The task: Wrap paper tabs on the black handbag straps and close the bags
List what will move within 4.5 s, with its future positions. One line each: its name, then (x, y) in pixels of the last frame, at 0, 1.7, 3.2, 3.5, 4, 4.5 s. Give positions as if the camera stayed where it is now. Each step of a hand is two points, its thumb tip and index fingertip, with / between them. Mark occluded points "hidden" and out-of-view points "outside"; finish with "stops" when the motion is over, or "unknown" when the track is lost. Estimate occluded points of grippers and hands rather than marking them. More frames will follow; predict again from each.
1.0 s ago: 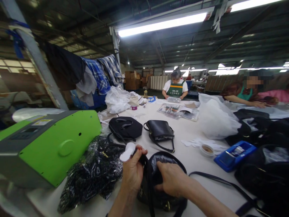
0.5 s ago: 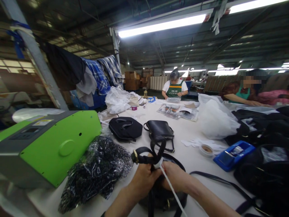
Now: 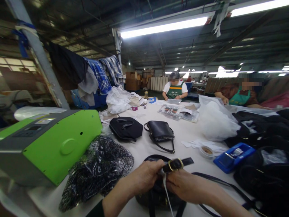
black handbag with gold clasp: (160, 188) (164, 184) (163, 182) (161, 189) (163, 186) (165, 184)
left hand: (158, 175)/(171, 173) (154, 185)/(157, 191) (144, 166)/(140, 170) (146, 172)/(138, 169) (140, 181)/(146, 178) (141, 176)/(146, 176)
right hand: (167, 184)/(166, 192) (178, 176)/(175, 178) (181, 179)/(178, 172) (148, 167)/(142, 167) (143, 162)/(143, 166) (154, 177)/(148, 176)

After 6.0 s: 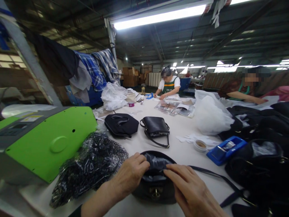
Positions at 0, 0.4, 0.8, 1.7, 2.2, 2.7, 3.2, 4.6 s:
left hand: (145, 166)/(148, 169) (154, 167)/(159, 167) (164, 166)/(170, 163) (166, 168)/(165, 168) (172, 172)/(171, 168) (167, 184)/(173, 156) (165, 174)/(167, 166) (165, 174)/(165, 169)
right hand: (178, 181)/(163, 171) (199, 176)/(182, 162) (200, 174)/(184, 162) (192, 177)/(184, 177) (189, 176)/(184, 180) (195, 172)/(188, 164) (197, 177)/(188, 171) (169, 167)/(163, 167)

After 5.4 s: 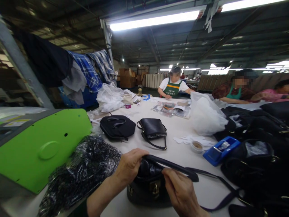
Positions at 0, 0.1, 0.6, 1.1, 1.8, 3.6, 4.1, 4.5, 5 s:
black handbag with gold clasp: (148, 183) (148, 183) (148, 182) (149, 183) (148, 183) (150, 188) (150, 187) (152, 186) (154, 188)
left hand: (139, 158)/(148, 156) (142, 161)/(145, 159) (140, 160)/(136, 165) (139, 165)/(141, 150) (134, 167)/(136, 167) (146, 174)/(147, 178) (143, 169)/(143, 171) (155, 198)/(158, 162) (155, 184)/(153, 171)
right hand: (168, 176)/(160, 172) (168, 177)/(160, 171) (169, 179)/(159, 177) (167, 178)/(160, 175) (167, 178)/(160, 174) (168, 179)/(160, 180) (168, 175)/(163, 178) (168, 176)/(162, 177) (162, 170)/(161, 178)

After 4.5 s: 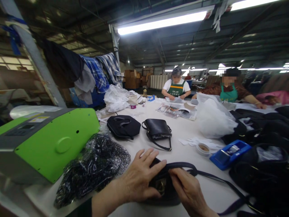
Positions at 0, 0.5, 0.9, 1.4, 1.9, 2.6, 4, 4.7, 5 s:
black handbag with gold clasp: (158, 184) (160, 186) (159, 187) (157, 188) (160, 186) (162, 187) (160, 190) (154, 188) (154, 188)
left hand: (161, 196)/(164, 162) (160, 182)/(159, 170) (159, 172)/(164, 171) (154, 176)/(151, 178) (149, 172)/(150, 175) (146, 173)/(148, 178) (147, 185)/(154, 171) (145, 187)/(152, 169) (148, 187)/(154, 170)
right hand: (174, 175)/(168, 176) (168, 169)/(167, 176) (162, 172)/(162, 172) (163, 175)/(163, 179) (162, 173)/(158, 176) (162, 173)/(157, 175) (154, 173)/(153, 177) (156, 171)/(156, 174) (156, 171)/(156, 174)

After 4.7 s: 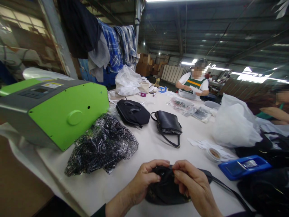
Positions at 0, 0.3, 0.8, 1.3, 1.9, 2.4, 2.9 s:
black handbag with gold clasp: (171, 186) (170, 186) (172, 185) (172, 185) (169, 182) (169, 180) (178, 177)
left hand: (161, 182)/(169, 165) (163, 183)/(171, 166) (171, 198)/(168, 165) (175, 202)/(169, 167) (173, 183)/(173, 174) (162, 175)/(170, 166) (161, 176)/(170, 168)
right hand: (175, 169)/(172, 171) (174, 168)/(172, 171) (174, 169)/(172, 172) (168, 172)/(165, 175) (165, 176)/(164, 184) (168, 172)/(166, 175) (168, 179)/(163, 177)

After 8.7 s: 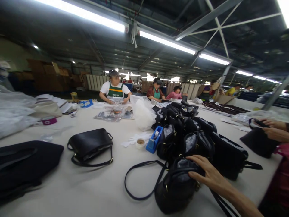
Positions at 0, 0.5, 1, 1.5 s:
black handbag with gold clasp: (178, 184) outside outside outside
right hand: (188, 171)/(185, 159) outside/(128, 191) (144, 203)/(128, 189) (126, 203)/(114, 196)

